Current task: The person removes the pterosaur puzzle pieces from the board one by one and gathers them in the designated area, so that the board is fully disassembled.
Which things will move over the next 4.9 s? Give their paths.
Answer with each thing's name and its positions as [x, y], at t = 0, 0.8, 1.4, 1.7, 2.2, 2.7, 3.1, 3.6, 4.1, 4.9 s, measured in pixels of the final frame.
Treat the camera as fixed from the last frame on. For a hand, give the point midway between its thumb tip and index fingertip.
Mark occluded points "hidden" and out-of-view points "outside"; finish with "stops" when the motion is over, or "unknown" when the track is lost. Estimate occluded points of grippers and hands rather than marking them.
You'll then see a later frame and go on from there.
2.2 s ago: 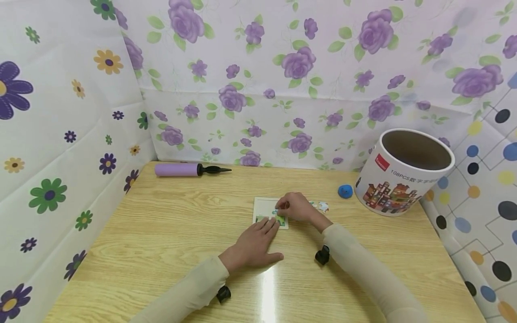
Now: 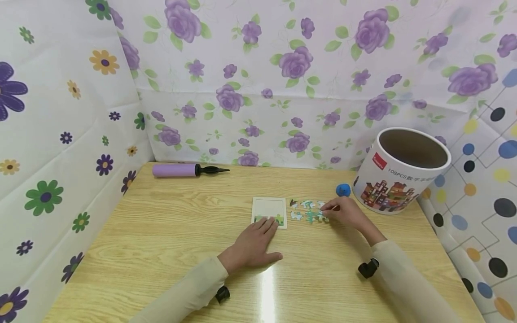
green corner puzzle piece with dark purple patch: [258, 219] [258, 219] [258, 219] [258, 219] [258, 219] [258, 219] [258, 219] [259, 220] [259, 219] [285, 215]
right hand: [317, 210] [319, 212] [306, 205] [292, 206] [272, 206] [258, 209] [256, 212] [256, 213] [256, 210] [283, 205]

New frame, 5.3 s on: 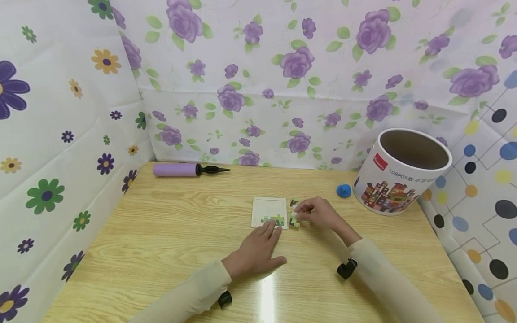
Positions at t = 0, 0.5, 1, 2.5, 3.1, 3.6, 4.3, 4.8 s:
light green edge puzzle piece: [269, 219] [269, 219] [269, 219] [269, 219] [270, 221] [270, 221] [270, 219] [283, 216]
right hand: [292, 213] [293, 221] [293, 222] [270, 212] [262, 216] [263, 217] [265, 211] [283, 207]

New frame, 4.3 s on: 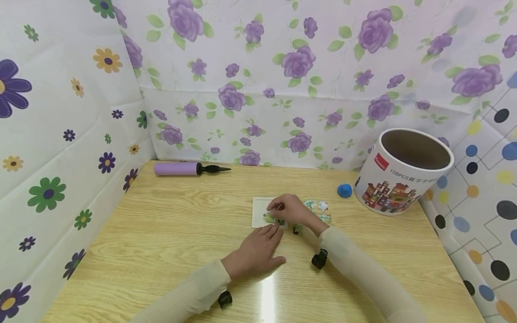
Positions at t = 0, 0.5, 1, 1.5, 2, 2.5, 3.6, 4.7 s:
light green edge puzzle piece: [271, 218] [283, 216] [305, 219] [312, 228] stops
right hand: [266, 210] [283, 207] [300, 212] [306, 221] [306, 225] [306, 224] [294, 218] [276, 214]

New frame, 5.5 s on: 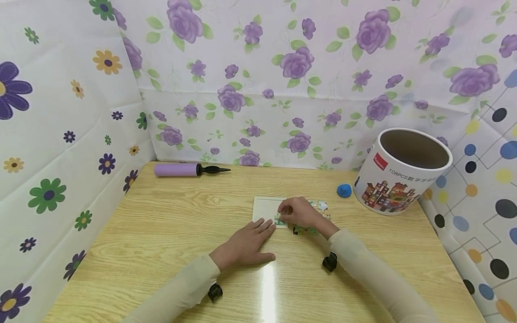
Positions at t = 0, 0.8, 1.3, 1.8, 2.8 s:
green leafy corner puzzle piece: [280, 219] [286, 218] [305, 220] [321, 226] hidden
right hand: [275, 214] [282, 211] [300, 211] [317, 215] unknown

